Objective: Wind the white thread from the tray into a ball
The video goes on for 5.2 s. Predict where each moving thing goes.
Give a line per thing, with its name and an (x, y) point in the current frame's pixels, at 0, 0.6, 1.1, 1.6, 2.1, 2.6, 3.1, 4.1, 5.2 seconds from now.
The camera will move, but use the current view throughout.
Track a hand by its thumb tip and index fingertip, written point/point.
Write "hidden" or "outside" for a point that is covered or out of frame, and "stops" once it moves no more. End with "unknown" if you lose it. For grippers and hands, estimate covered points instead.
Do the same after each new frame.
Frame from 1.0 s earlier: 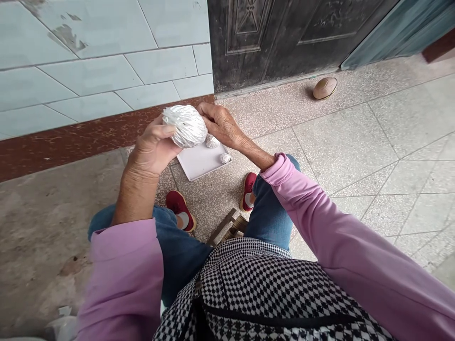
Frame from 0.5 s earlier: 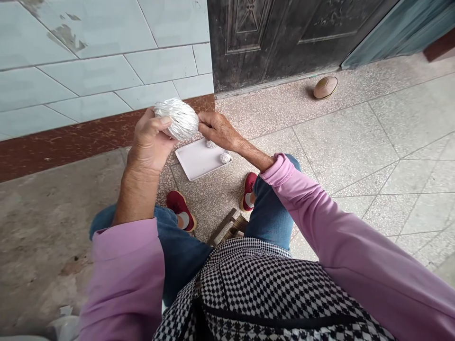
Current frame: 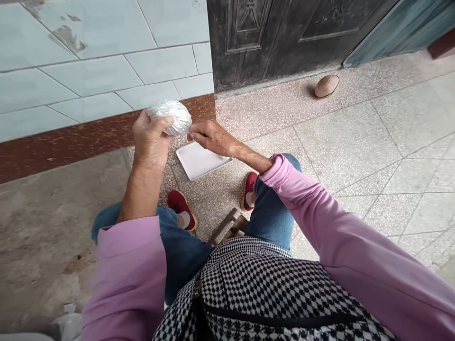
large ball of white thread: (171, 118) (204, 139) (191, 126) (170, 111) (176, 118) (197, 131) (210, 140) (177, 119) (202, 134)
left hand: (173, 117)/(159, 109) (201, 143)/(203, 128) (187, 133)/(188, 113) (165, 114)/(160, 113) (187, 118)/(164, 109) (197, 127)/(190, 116) (211, 151)/(201, 128) (173, 113)/(170, 116) (193, 117)/(192, 128)
right hand: (187, 135)/(193, 144) (183, 101)/(209, 120) unknown

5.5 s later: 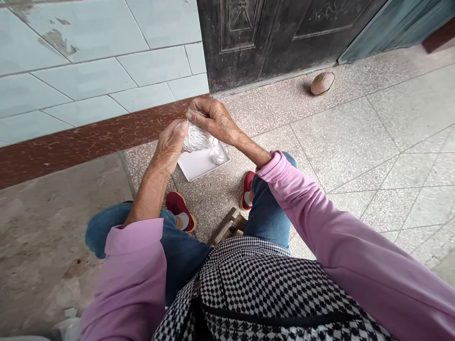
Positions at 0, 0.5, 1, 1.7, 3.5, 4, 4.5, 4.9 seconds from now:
large ball of white thread: (196, 135) (187, 130) (169, 122) (189, 134) (194, 136) (189, 135) (163, 123) (169, 125)
left hand: (190, 121)/(189, 129) (169, 118)/(183, 115) (152, 111)/(160, 114) (190, 128)/(187, 126) (186, 120)/(185, 131) (183, 124)/(186, 125) (115, 92)/(158, 111) (170, 108)/(162, 117)
right hand: (180, 112)/(196, 122) (188, 106)/(195, 113) (185, 128)/(192, 137) (186, 116)/(194, 128) (180, 111)/(196, 125) (172, 104)/(196, 118) (180, 134)/(189, 144) (175, 140)/(190, 148)

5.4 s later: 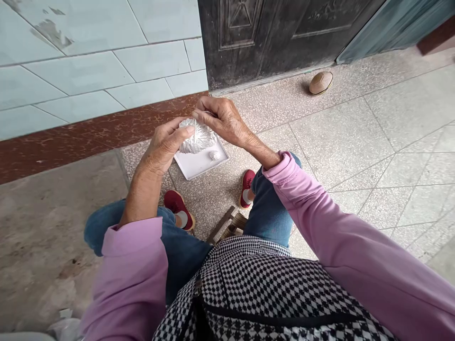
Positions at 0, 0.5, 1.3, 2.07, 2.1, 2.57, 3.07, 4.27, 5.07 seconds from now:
large ball of white thread: (195, 135) (182, 128) (163, 119) (195, 141) (195, 140) (160, 119) (162, 122) (141, 112) (189, 137)
left hand: (196, 128)/(195, 129) (171, 113)/(182, 117) (147, 95)/(154, 109) (196, 129)/(192, 135) (197, 131)/(192, 135) (139, 98)/(156, 107) (148, 97)/(152, 109) (73, 78)/(146, 96) (187, 121)/(186, 127)
right hand: (178, 112)/(201, 122) (187, 101)/(206, 112) (166, 143)/(190, 146) (184, 108)/(199, 120) (184, 108)/(199, 120) (169, 114)/(196, 127) (175, 146)/(186, 152) (176, 112)/(194, 120) (169, 116)/(197, 127)

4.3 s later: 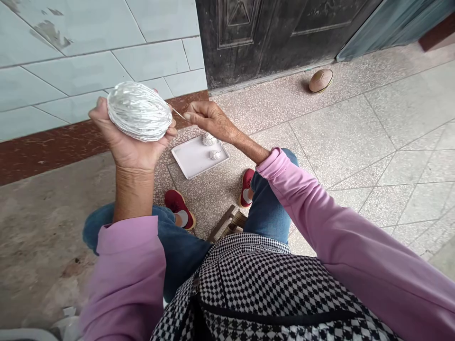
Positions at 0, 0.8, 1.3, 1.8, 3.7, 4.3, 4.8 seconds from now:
large ball of white thread: (140, 112) (188, 137) (190, 138) (186, 127) (165, 114) (182, 127) (191, 130)
left hand: (72, 79)/(145, 96) (186, 120)/(185, 126) (190, 138)/(188, 130) (186, 126)/(175, 113) (166, 127)/(156, 107) (186, 129)/(175, 116) (194, 138)/(188, 121)
right hand: (175, 112)/(193, 119) (168, 115)/(196, 126) (169, 109)/(198, 119) (171, 96)/(198, 116) unknown

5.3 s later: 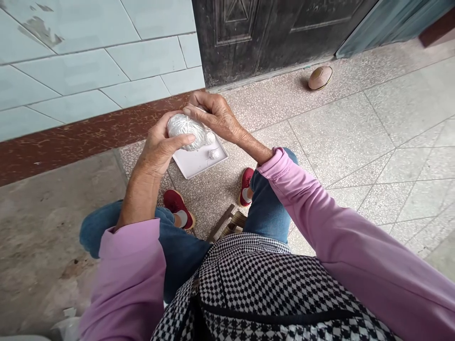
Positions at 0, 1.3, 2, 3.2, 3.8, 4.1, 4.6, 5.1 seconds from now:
large ball of white thread: (187, 132) hidden (187, 129) hidden (102, 91) (145, 90) (142, 89) (169, 111)
right hand: (174, 99)/(195, 118) (160, 114)/(189, 136) (163, 102)/(198, 115) (225, 83)/(239, 96) (197, 110)/(193, 110) unknown

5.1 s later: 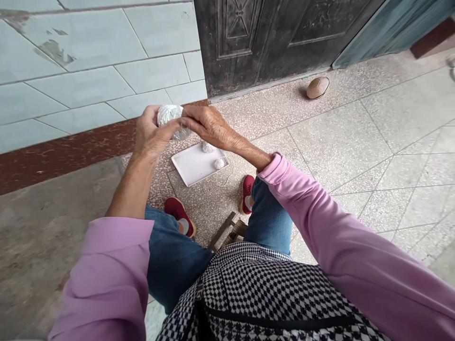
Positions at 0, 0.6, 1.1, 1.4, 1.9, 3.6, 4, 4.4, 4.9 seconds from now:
large ball of white thread: (173, 121) (187, 127) (178, 117) (171, 109) (170, 118) (166, 111) (179, 120) (198, 133) (199, 134)
left hand: (183, 116)/(166, 112) (187, 117)/(189, 116) unknown
right hand: (170, 128)/(187, 130) (181, 107)/(185, 120) (172, 96)/(199, 112) (174, 106)/(194, 119) (170, 119)/(187, 133) (185, 137)/(191, 142) (182, 123)/(196, 132) (189, 111)/(201, 121) (186, 107)/(202, 118)

